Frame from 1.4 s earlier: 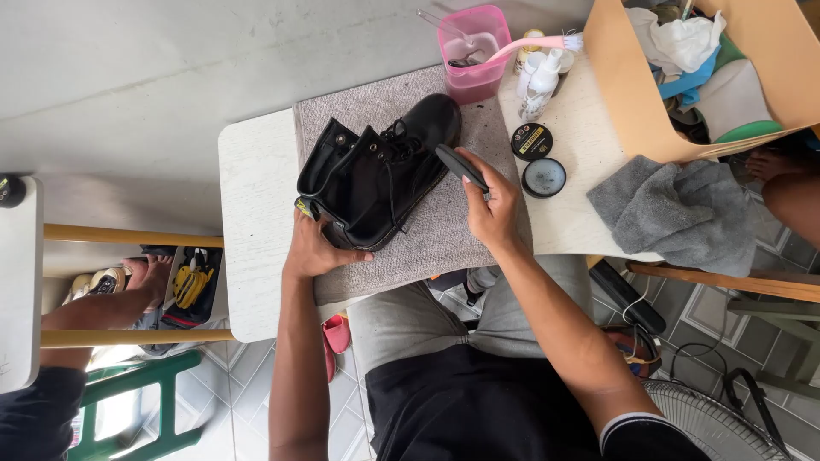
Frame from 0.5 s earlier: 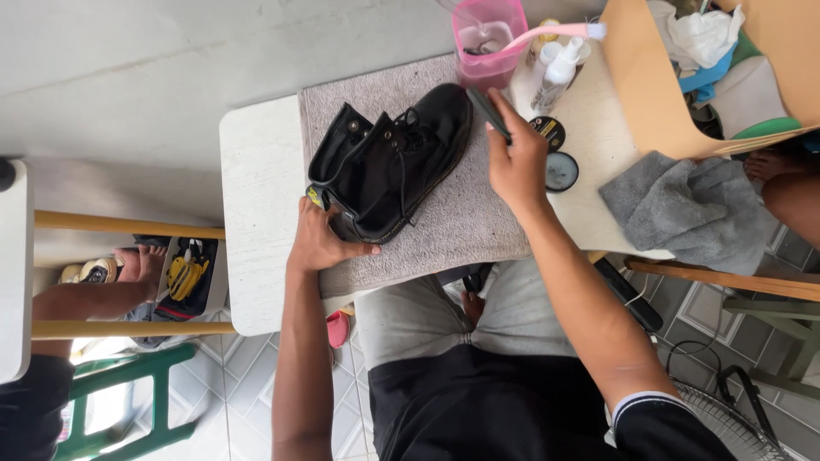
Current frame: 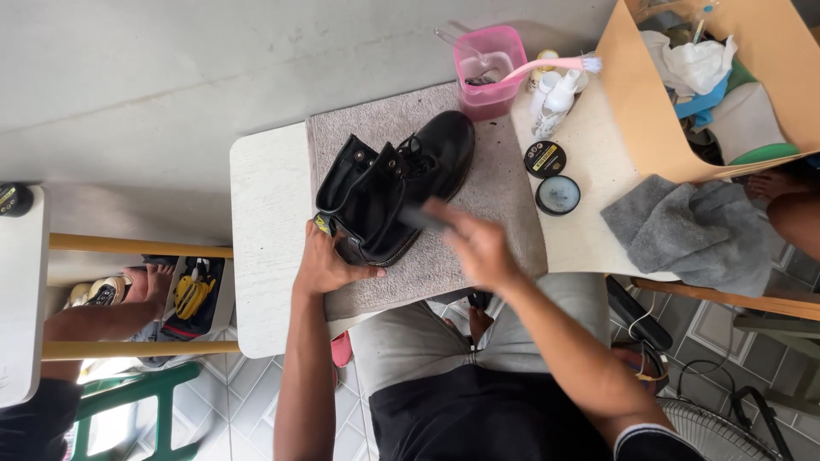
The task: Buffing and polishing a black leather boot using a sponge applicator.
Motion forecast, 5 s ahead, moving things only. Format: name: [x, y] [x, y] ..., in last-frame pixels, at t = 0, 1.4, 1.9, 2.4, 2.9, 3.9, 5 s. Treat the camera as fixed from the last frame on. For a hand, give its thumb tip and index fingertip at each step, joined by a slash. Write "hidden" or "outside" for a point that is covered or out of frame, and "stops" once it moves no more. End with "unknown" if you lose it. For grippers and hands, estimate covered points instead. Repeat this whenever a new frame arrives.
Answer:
round black sponge applicator: [425, 219] [419, 233] [400, 232] [369, 194] [427, 237] [397, 262] [391, 257]
right hand: [448, 234]/[433, 211] [435, 250]/[413, 229] [422, 242]/[401, 219] [393, 216]/[366, 199] [454, 245]/[428, 229] [433, 268]/[396, 260] [423, 261]/[403, 239]

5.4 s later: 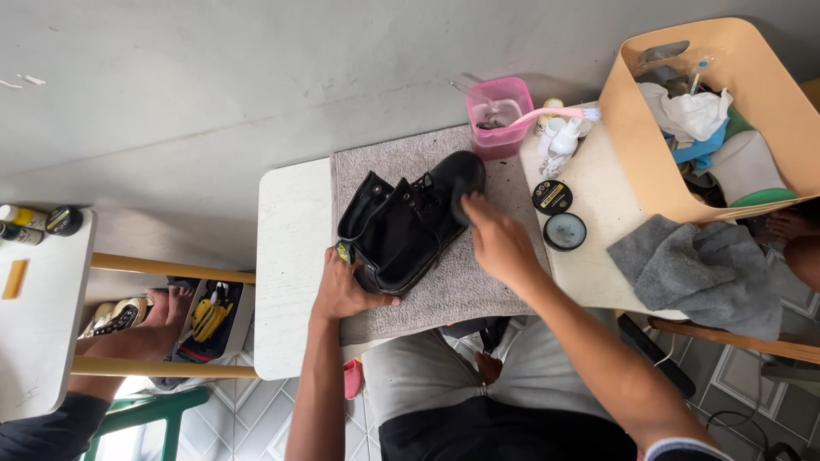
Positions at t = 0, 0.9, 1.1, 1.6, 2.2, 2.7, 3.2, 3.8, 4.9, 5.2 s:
black leather boot: [407, 223] [402, 223] [407, 220] [399, 199] stops
round black sponge applicator: [464, 201] [443, 162] [465, 191] [482, 192] [464, 208] [385, 281] [404, 246] [477, 203] [489, 182] [452, 233]
left hand: [398, 307]/[378, 258] [401, 300]/[371, 248] [397, 297]/[372, 246] [376, 264]/[335, 231] [411, 368]/[364, 313] [365, 272]/[313, 205] [383, 264]/[354, 211] stops
right hand: [478, 225]/[462, 198] [462, 173]/[438, 152] [481, 209]/[460, 188] [485, 212]/[478, 183] [484, 234]/[482, 202] [401, 291]/[377, 269] [415, 266]/[397, 240] [489, 223]/[479, 196] [500, 195]/[492, 165] [464, 244]/[439, 225]

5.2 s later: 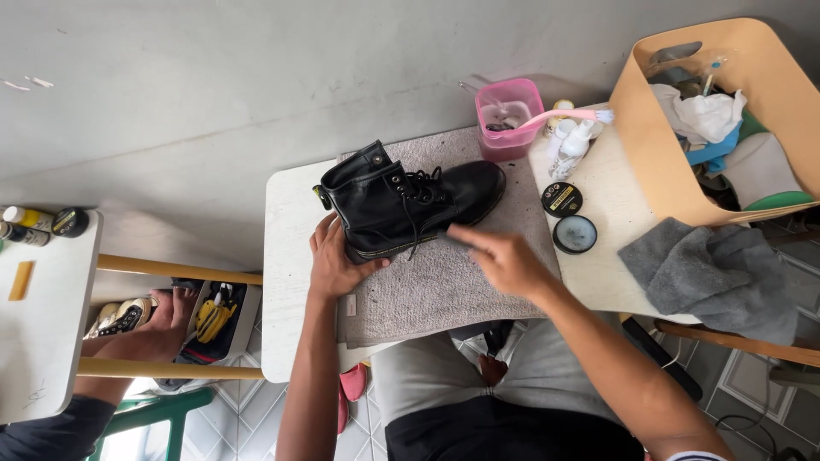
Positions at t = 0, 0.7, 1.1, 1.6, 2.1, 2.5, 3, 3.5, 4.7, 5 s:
black leather boot: [405, 202] [406, 203] [408, 204] [410, 234] [420, 232] stops
round black sponge applicator: [461, 238] [510, 167] [511, 167] [514, 301] [451, 270] [441, 296] [450, 300] [457, 286] [482, 229] [453, 184]
left hand: [391, 267]/[360, 214] [385, 264]/[355, 225] [381, 267]/[350, 227] [366, 231]/[359, 200] [391, 196]/[398, 186] [391, 207]/[400, 186] [389, 216]/[399, 187] [390, 216]/[397, 189] stops
right hand: [473, 250]/[449, 230] [512, 159]/[506, 146] [514, 158]/[506, 146] [515, 294]/[501, 275] [462, 286]/[452, 258] [459, 308]/[431, 290] [474, 310]/[446, 287] [476, 302]/[458, 276] [497, 238]/[483, 217] [455, 188]/[448, 166]

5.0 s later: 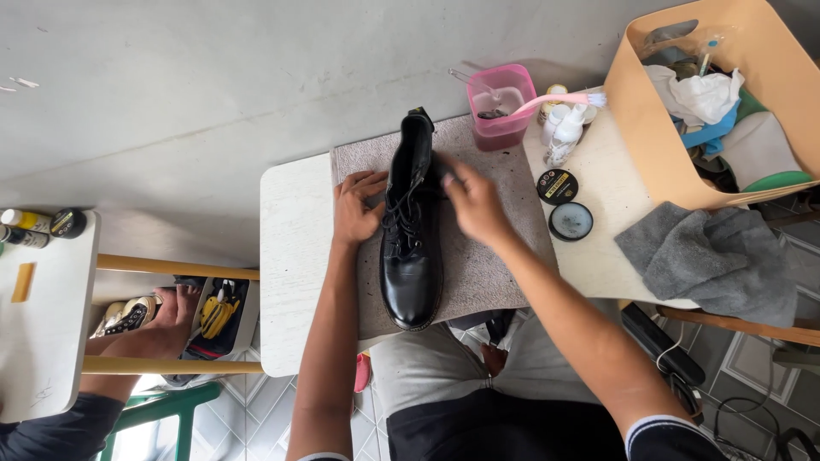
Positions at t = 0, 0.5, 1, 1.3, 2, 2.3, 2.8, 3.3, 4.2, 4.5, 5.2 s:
round black sponge applicator: [443, 173] [473, 198] [439, 253] [470, 163] [471, 178] [374, 214] [487, 156] [441, 242] [463, 173] [412, 222] [427, 238]
left hand: [384, 207]/[393, 184] [382, 208]/[392, 184] [384, 203]/[391, 188] [382, 207]/[391, 187] [387, 201]/[394, 187] [388, 206]/[378, 197] [385, 206]/[392, 186] [382, 207]/[391, 187] [388, 199]/[388, 199] [389, 209]/[374, 204] [388, 203]/[383, 205]
right hand: [445, 177]/[438, 155] [488, 196]/[474, 180] [451, 265]/[428, 238] [477, 161]/[468, 137] [479, 181]/[472, 164] [394, 233]/[372, 202] [482, 147]/[476, 127] [450, 254]/[437, 229] [470, 169]/[463, 155] [429, 236]/[403, 215] [441, 255]/[418, 229]

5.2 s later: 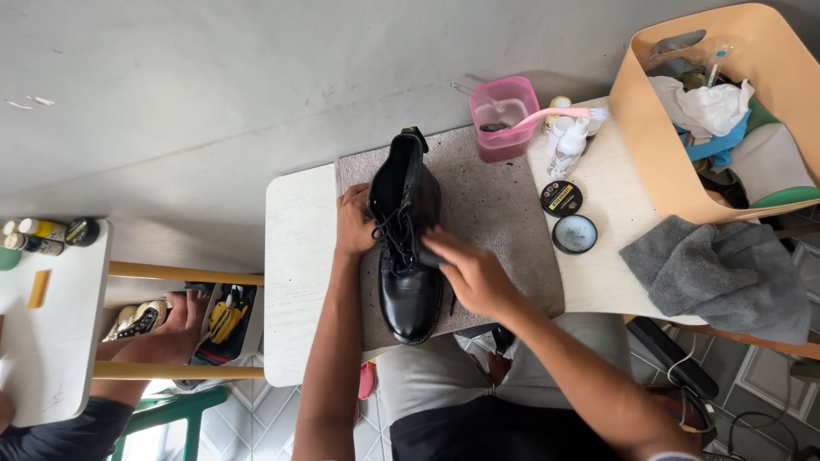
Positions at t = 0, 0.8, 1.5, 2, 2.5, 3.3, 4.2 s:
black leather boot: [407, 238] [409, 236] [420, 221] [411, 235] stops
round black sponge applicator: [430, 248] [448, 329] [380, 249] [436, 196] [449, 306] [414, 307] [434, 311]
left hand: [392, 212]/[388, 213] [393, 206]/[395, 198] [391, 214]/[394, 196] [395, 207]/[395, 204] [393, 204]/[397, 201] stops
right hand: [445, 265]/[421, 239] [460, 336]/[436, 316] [395, 238]/[376, 236] [437, 211]/[427, 179] [475, 311]/[447, 295] [421, 333]/[397, 320] [455, 318]/[444, 291]

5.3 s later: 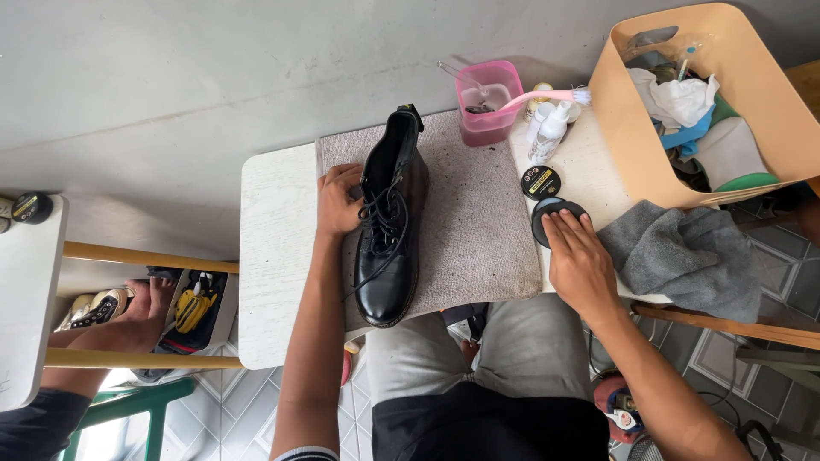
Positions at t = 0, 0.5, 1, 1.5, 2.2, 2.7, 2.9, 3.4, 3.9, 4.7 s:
black leather boot: [389, 218] [391, 217] [390, 218] [389, 220] [385, 222] [379, 219] stops
round black sponge applicator: [556, 223] [556, 222] [602, 196] [570, 234] [523, 274] [503, 256] [450, 197] [389, 175] [382, 197] [371, 197]
left hand: [377, 192]/[376, 187] [376, 191]/[376, 185] [376, 192]/[375, 190] [357, 187]/[368, 167] [394, 168]/[374, 182] [358, 166]/[358, 186] [350, 169]/[352, 185] [338, 178]/[347, 190] [337, 173]/[348, 195] [339, 178]/[353, 197]
right hand: [556, 241]/[544, 219] [557, 242]/[544, 221] [612, 210]/[606, 183] [589, 240]/[587, 219] [553, 268]/[534, 253] [509, 259]/[502, 236] [452, 208]/[442, 185] [398, 191]/[377, 175] [389, 212]/[366, 204] [382, 226]/[356, 203]

